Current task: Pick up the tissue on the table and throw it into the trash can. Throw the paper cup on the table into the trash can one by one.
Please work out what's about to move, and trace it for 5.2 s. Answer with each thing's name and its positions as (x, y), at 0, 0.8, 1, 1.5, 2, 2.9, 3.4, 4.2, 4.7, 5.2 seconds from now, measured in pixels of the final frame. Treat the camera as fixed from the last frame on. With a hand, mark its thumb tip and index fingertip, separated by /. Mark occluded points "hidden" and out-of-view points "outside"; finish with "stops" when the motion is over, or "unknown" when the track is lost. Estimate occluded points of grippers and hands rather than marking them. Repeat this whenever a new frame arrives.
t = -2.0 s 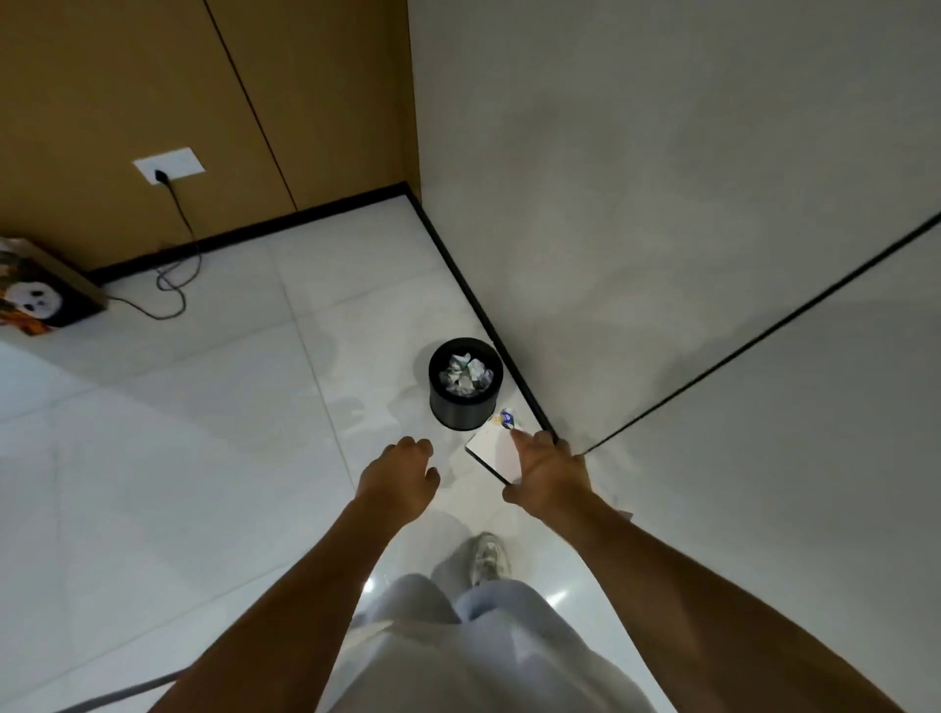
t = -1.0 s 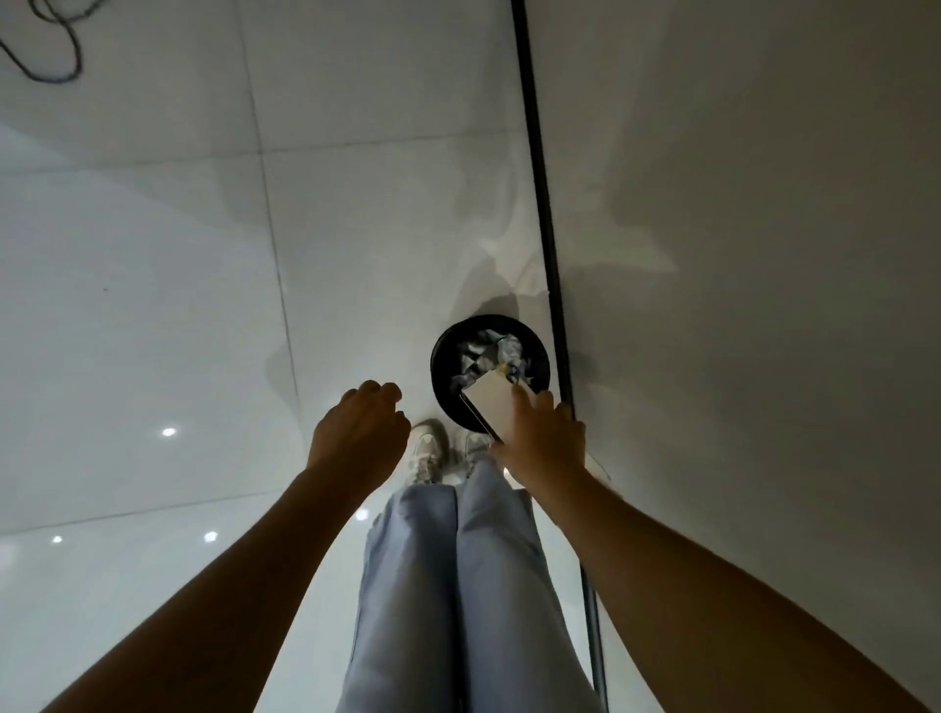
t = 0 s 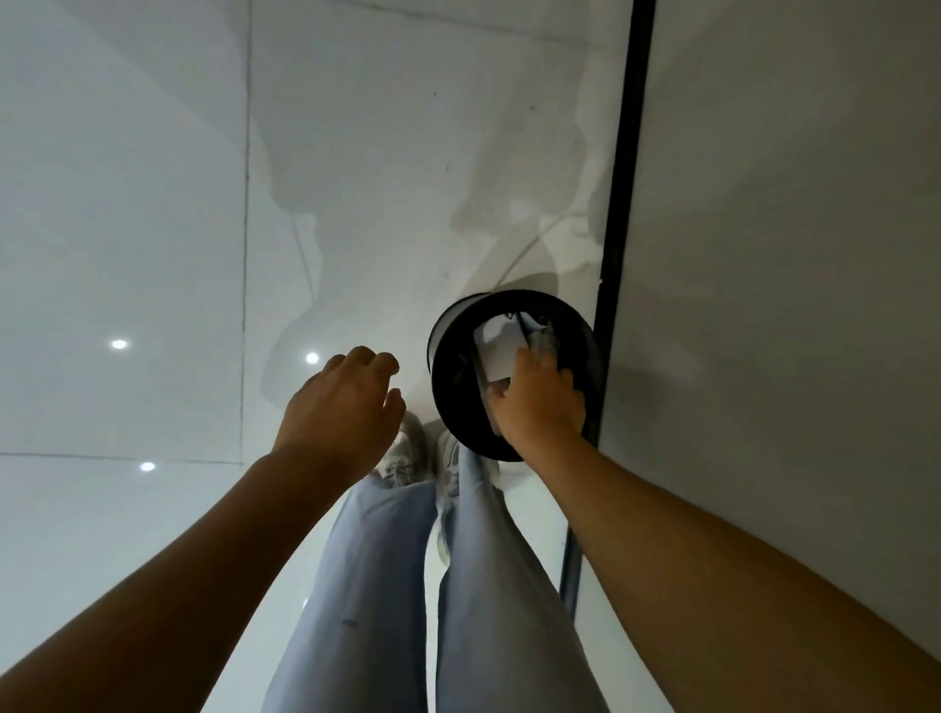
white tissue pack: (507, 360) (515, 387) stops

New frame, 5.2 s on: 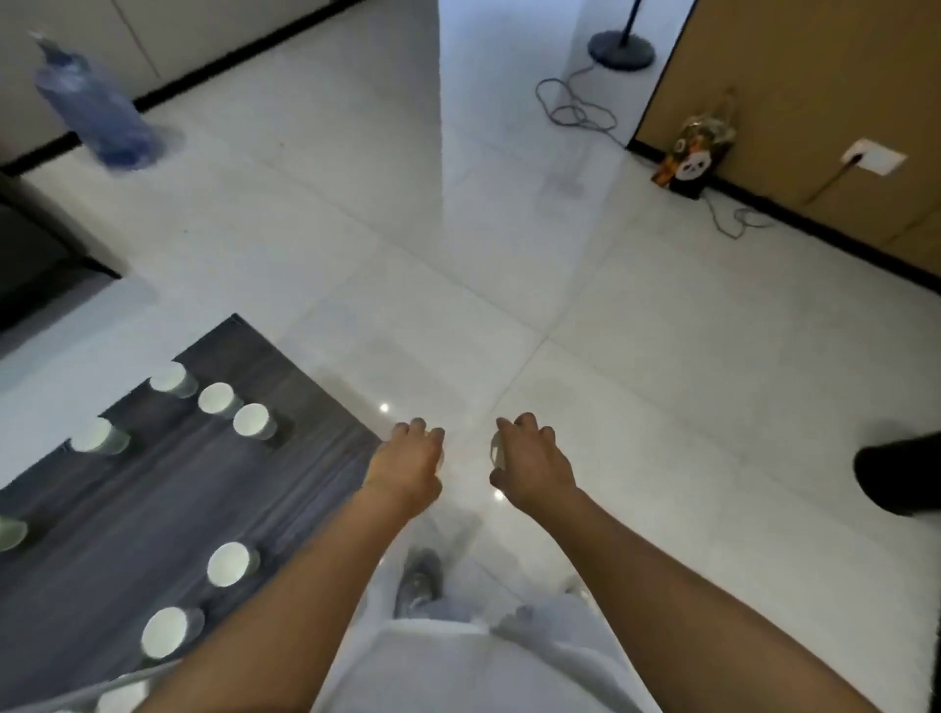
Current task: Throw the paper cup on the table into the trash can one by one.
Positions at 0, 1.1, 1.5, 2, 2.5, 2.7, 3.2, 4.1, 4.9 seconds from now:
white paper cup: (432, 454) outside outside outside outside outside outside outside hidden
white paper cup: (503, 453) outside outside outside outside outside outside outside hidden
left hand: (429, 470)/(436, 433) outside outside outside outside outside outside outside outside
right hand: (498, 467)/(502, 427) outside outside outside outside outside outside outside outside

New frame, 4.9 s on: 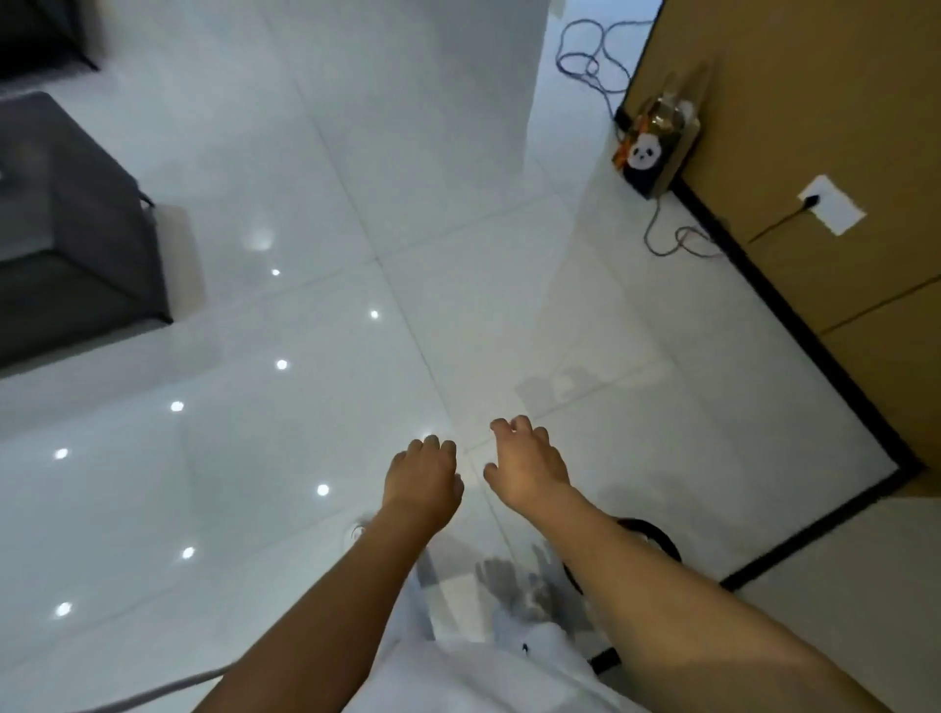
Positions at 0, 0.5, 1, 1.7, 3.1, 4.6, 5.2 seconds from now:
left hand: (456, 464)/(448, 450) (53, 463)/(55, 452) outside outside outside outside outside
right hand: (491, 456)/(495, 419) (102, 446)/(106, 416) outside outside outside outside outside

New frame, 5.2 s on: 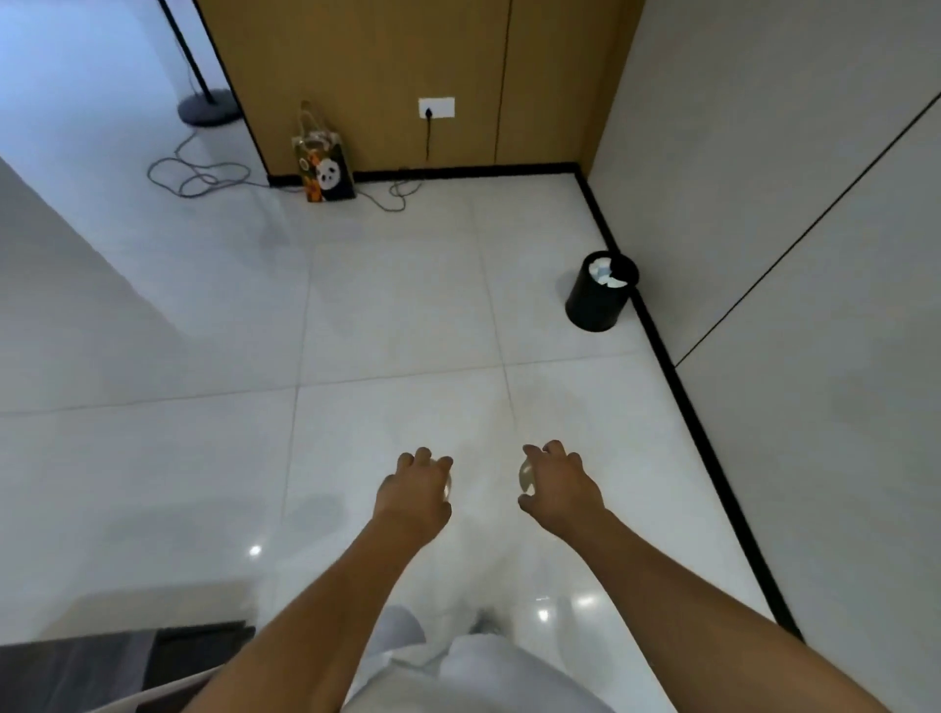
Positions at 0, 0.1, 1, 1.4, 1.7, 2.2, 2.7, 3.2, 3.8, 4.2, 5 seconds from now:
white paper cup: (440, 484) (486, 446) (658, 214) (672, 177) (661, 171) (636, 211) (618, 264) (617, 268) (621, 262) (621, 262) hidden
white paper cup: (531, 476) (576, 451) (712, 229) (722, 181) (698, 164) (656, 204) (628, 254) (627, 256) (646, 209) (663, 165) hidden
left hand: (440, 493)/(445, 458) (485, 458)/(490, 426) (655, 228)/(657, 215) (673, 189)/(665, 180) (664, 180)/(652, 173) (642, 217)/(626, 210) (627, 269)/(612, 263) (627, 271)/(611, 268) (623, 217)/(612, 218) (630, 200)/(613, 204) (578, 401)/(560, 420)
right hand: (524, 493)/(526, 446) (566, 470)/(570, 425) (697, 244)/(707, 229) (709, 197)/(711, 184) (689, 180)/(687, 170) (650, 217)/(646, 209) (625, 265)/(619, 258) (624, 266)/(619, 259) (635, 204)/(626, 202) (635, 187)/(616, 187) (571, 369)/(544, 378)

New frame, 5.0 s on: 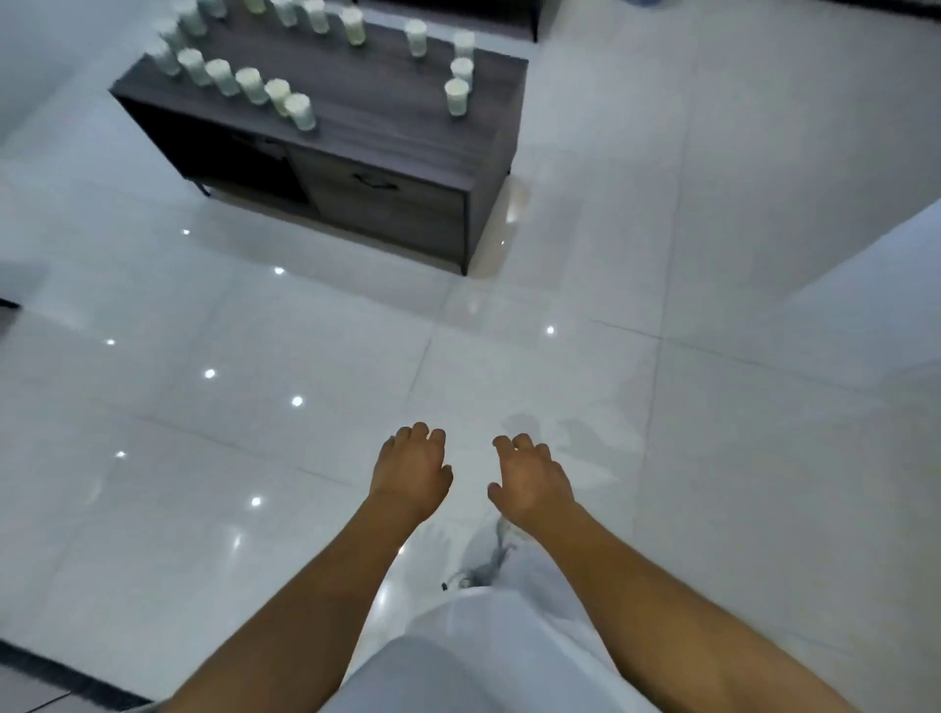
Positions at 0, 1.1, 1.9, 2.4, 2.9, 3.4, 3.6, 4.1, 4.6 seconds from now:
white paper cup: (279, 96) (279, 96) (279, 96) (279, 96) (254, 85) (274, 19) (294, 32) (334, 171) (444, 397)
white paper cup: (300, 112) (300, 112) (300, 112) (300, 112) (281, 102) (298, 48) (318, 67) (331, 236) (397, 484)
left hand: (446, 458)/(438, 434) (221, 98)/(215, 97) (210, 27)/(212, 29) (257, 92)/(271, 74) (251, 86)/(267, 75) (263, 17)/(287, 14) (282, 28)/(311, 25) (318, 165)/(350, 171) (430, 388)/(465, 414)
right hand: (495, 480)/(498, 446) (267, 100)/(269, 86) (250, 40)/(261, 35) (263, 102)/(279, 91) (265, 97)/(282, 88) (276, 31)/(300, 29) (296, 44)/(325, 44) (307, 206)/(346, 221) (387, 451)/(421, 505)

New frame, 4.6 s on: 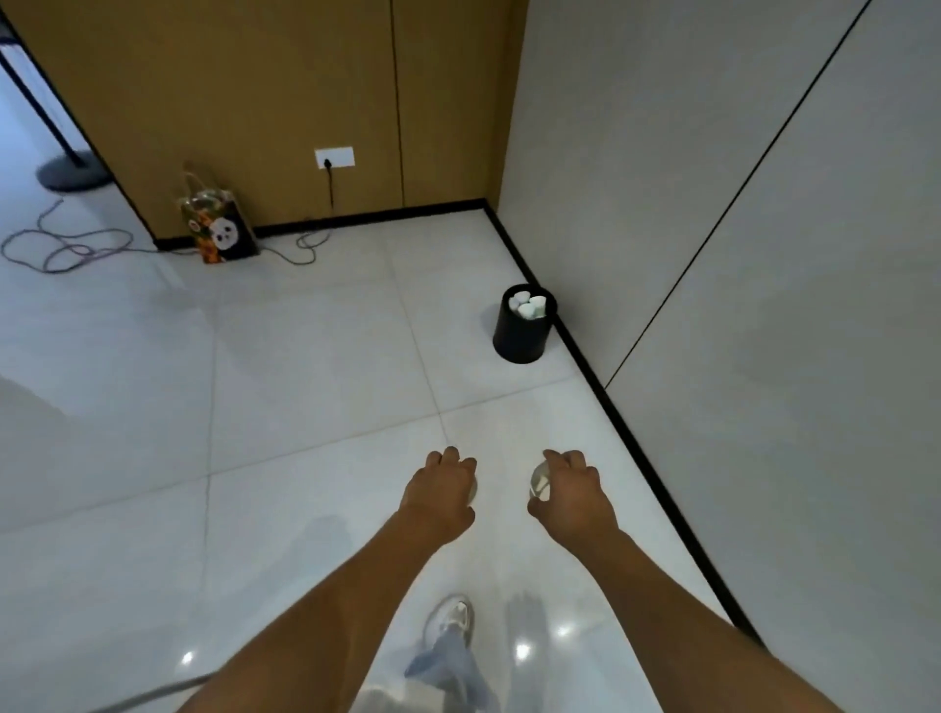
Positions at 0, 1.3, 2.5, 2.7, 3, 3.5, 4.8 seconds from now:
white paper cup: (463, 487) (543, 209) (532, 294) (533, 305) (532, 298) (534, 239) hidden
white paper cup: (544, 482) (585, 215) (543, 290) (544, 300) (541, 296) hidden hidden
left hand: (464, 499)/(467, 461) (550, 216)/(541, 204) (541, 299)/(527, 292) (543, 307)/(529, 303) (541, 302)/(527, 297) (526, 243)/(513, 245) (516, 583)/(502, 619)
right hand: (533, 496)/(547, 447) (581, 217)/(583, 205) (542, 295)/(535, 286) (541, 304)/(535, 296) (540, 300)/(533, 291) (532, 241)/(522, 237) (484, 512)/(454, 544)

